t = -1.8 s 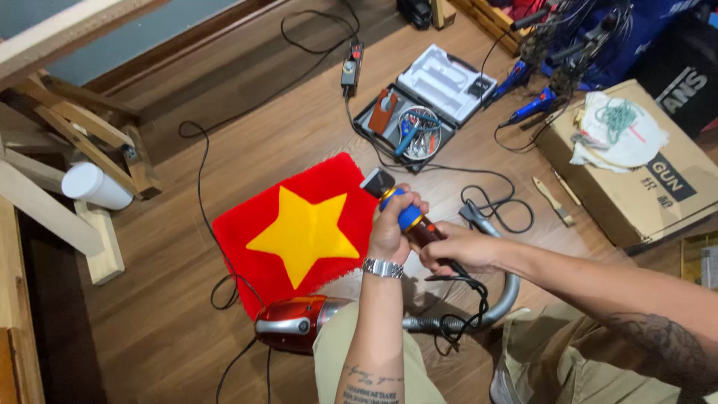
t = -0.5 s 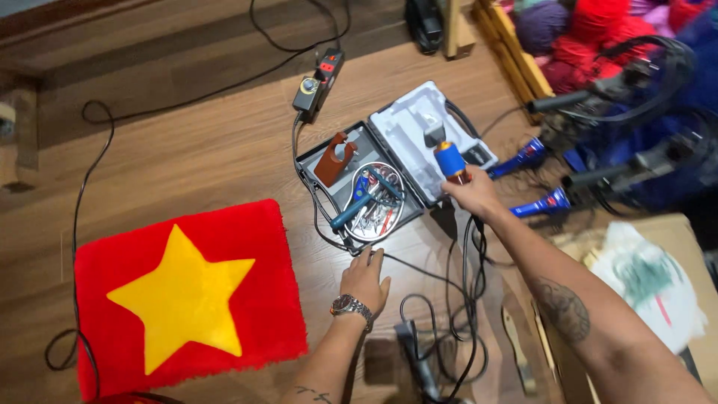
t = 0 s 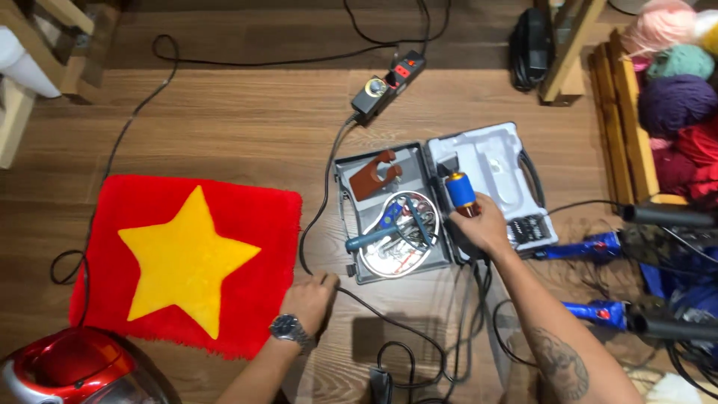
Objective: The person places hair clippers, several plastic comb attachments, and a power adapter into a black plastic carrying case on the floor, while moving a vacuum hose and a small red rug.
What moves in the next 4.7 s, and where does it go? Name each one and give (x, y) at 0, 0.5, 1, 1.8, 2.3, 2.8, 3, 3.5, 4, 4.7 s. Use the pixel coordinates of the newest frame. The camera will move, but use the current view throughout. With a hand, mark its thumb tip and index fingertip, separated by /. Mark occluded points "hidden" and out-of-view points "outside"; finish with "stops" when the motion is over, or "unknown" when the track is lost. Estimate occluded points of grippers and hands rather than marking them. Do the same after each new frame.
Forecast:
blue and maroon hair clipper: (461, 192) (472, 201) (474, 214) (479, 219) stops
black power adapter with dial: (371, 95) (371, 95) (371, 95) (360, 105) (352, 99) (350, 114) (385, 125) (454, 278) (390, 331) (398, 327)
metal tray of tools: (398, 233) (398, 233) (398, 233) (398, 233) (398, 233) (398, 233) (398, 233) (398, 233) (398, 233) (419, 252)
black clipper power cord: (471, 314) (385, 307) (402, 295) (347, 220) (347, 220) (347, 220) (347, 220) (468, 354) (477, 341) (477, 341)
left hand: (323, 290)/(327, 279) (291, 277)/(289, 265) (320, 263)/(313, 265) (346, 219)/(339, 210) (342, 221)/(338, 217) (345, 217)/(346, 207) (354, 219)/(350, 209) (374, 384)/outside (383, 286)/(377, 282) (394, 264)/(384, 245)
right hand: (456, 215)/(465, 203) (456, 230)/(464, 226) (458, 233)/(479, 220) (368, 135)/(380, 92) (348, 117)/(368, 94) (347, 133)/(357, 105) (374, 146)/(392, 107) (447, 257)/(464, 246) (381, 351)/(410, 325) (435, 270)/(434, 276)

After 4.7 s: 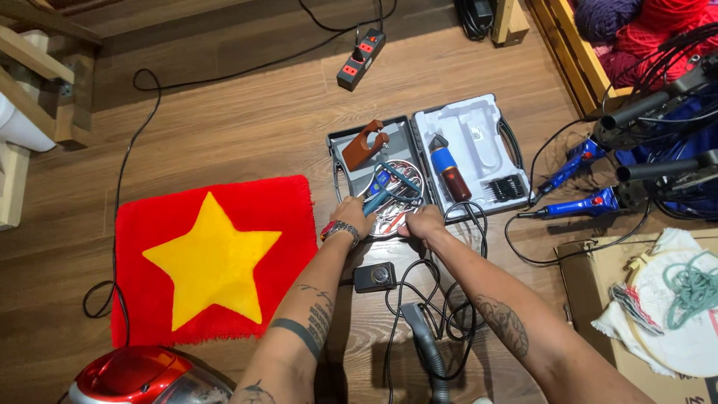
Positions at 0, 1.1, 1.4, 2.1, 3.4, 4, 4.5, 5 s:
metal tray of tools: (393, 198) (637, 303) outside outside outside stops
brown clipper guide stand: (365, 146) (365, 146) (365, 146) (365, 146) outside outside outside outside
left hand: (372, 214)/(362, 200) (634, 267)/(603, 289) outside/(679, 322) (472, 183)/(451, 195) outside (682, 332)/(696, 286) (675, 306)/(686, 267) (670, 291)/(670, 269)
right hand: (411, 216)/(410, 222) (671, 346)/(659, 348) outside outside outside outside outside outside

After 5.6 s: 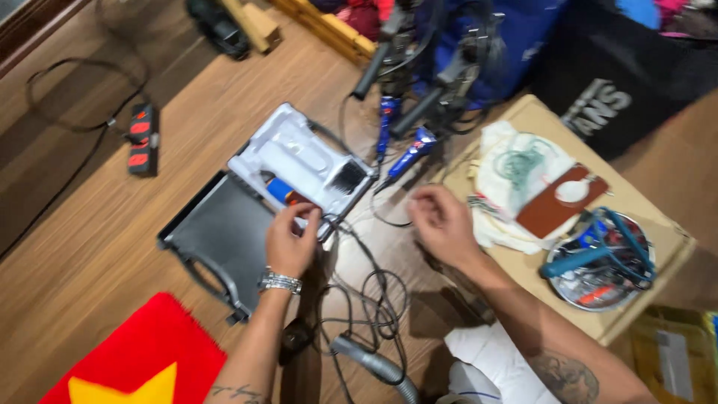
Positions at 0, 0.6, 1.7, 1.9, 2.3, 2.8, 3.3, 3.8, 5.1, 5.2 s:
blue and maroon hair clipper: (283, 193) (275, 182) (252, 220) (250, 222) (262, 219) (306, 164) (320, 172) (340, 217) (237, 294) (234, 296)
red rug with yellow star: (129, 370) (129, 370) outside outside (32, 350) (11, 359) stops
black carrying case with white insert: (267, 204) (258, 200) (250, 224) (250, 224) (250, 224) (246, 225) (248, 246) (212, 234) (233, 287) (230, 285)
left hand: (317, 213)/(312, 207) (240, 298)/(204, 282) (190, 371)/(135, 384) (150, 345)/(101, 352) (82, 312)/(49, 318) (223, 316)/(212, 308) (159, 309)/(159, 297) (269, 303)/(227, 263) (227, 354)/(180, 323) (225, 353)/(176, 320)
right hand: (410, 205)/(415, 197) (288, 203)/(296, 181) (264, 243)/(266, 234) (263, 246)/(267, 236) (270, 244)/(277, 225) (310, 187)/(322, 184) (322, 199)/(329, 190) (335, 247)/(342, 243) (251, 304)/(225, 287) (244, 306)/(219, 290)

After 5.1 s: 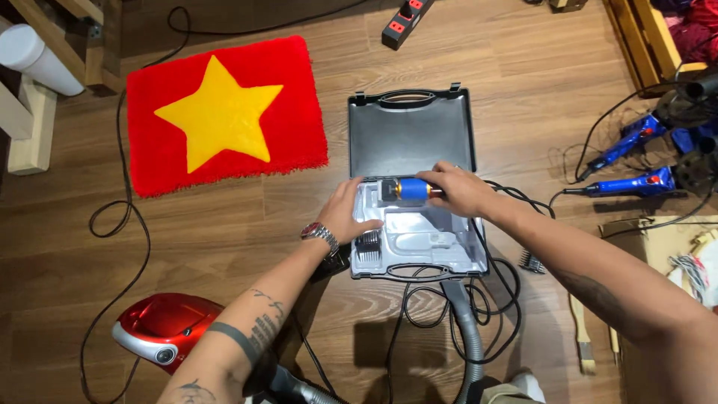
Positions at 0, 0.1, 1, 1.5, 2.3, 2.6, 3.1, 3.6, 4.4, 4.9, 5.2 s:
blue and maroon hair clipper: (415, 189) (406, 189) (415, 197) (410, 203) stops
black comb attachment: (533, 261) (533, 261) (533, 261) (507, 223) (361, 258) (362, 252) stops
black clipper power cord: (499, 269) (499, 269) (520, 206) (465, 239) (465, 239) (465, 239) (465, 239) (465, 239) (465, 239) (463, 243) (491, 220)
left hand: (381, 224)/(363, 177) (380, 222)/(363, 172) (399, 210)/(403, 190) (364, 232)/(367, 220) (356, 243)/(362, 239) (355, 244)/(361, 238) (354, 247)/(360, 238) (355, 247)/(360, 236) (372, 262)/(378, 243) (356, 261)/(358, 234) (363, 267)/(355, 229)
right hand: (429, 203)/(417, 175) (417, 201)/(406, 176) (538, 222)/(539, 211) (500, 238)/(499, 207) (369, 271)/(363, 255) (367, 273)/(366, 264) (370, 265)/(370, 263) (375, 262)/(370, 259) (426, 233)/(419, 221) (460, 209)/(455, 201) (436, 221)/(432, 213)

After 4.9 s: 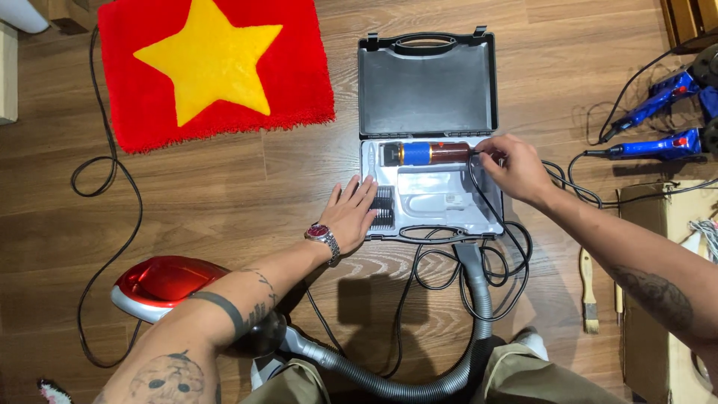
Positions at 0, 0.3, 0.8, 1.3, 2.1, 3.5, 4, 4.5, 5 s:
black comb attachment: (384, 196) (384, 196) (379, 198) (377, 199) (381, 195) (376, 207) (376, 210) (375, 207) (375, 200)
black comb attachment: (383, 217) (383, 217) (383, 217) (379, 219) (380, 218) (348, 188) (344, 186) stops
black clipper power cord: (494, 185) (525, 162) stops
left hand: (374, 211)/(376, 184) (381, 217)/(373, 179) (370, 227)/(359, 193) (372, 215)/(369, 217) (373, 214)/(371, 204) (334, 183)/(339, 178) (333, 176)/(337, 170) stops
right hand: (484, 158)/(478, 150) (458, 170)/(455, 161) (385, 206)/(378, 192) (385, 206)/(375, 195) (387, 206)/(381, 187) (380, 200)/(380, 201) (377, 198)/(375, 205) (380, 201)/(378, 195) (379, 210)/(378, 194)

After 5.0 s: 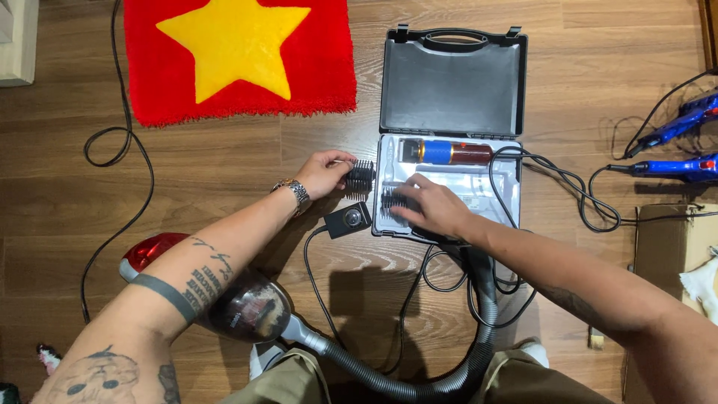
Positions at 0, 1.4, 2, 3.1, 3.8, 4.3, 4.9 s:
black comb attachment: (359, 177) (389, 227) (392, 215) (399, 218) stops
black clipper power cord: (550, 168) (550, 168) (550, 168) (550, 168) (550, 168) (569, 168) (597, 134)
left hand: (350, 165)/(353, 160) (381, 222)/(381, 221) (383, 233)/(378, 223) (384, 229)/(376, 213) (431, 185)/(434, 167) (454, 172)/(471, 155) (459, 173)/(469, 157)
right hand: (396, 209)/(396, 193) (405, 243)/(401, 232) (409, 236)/(406, 232) (415, 234)/(412, 224) (576, 161)/(572, 145) (563, 156)/(556, 151) (630, 104)/(629, 91)

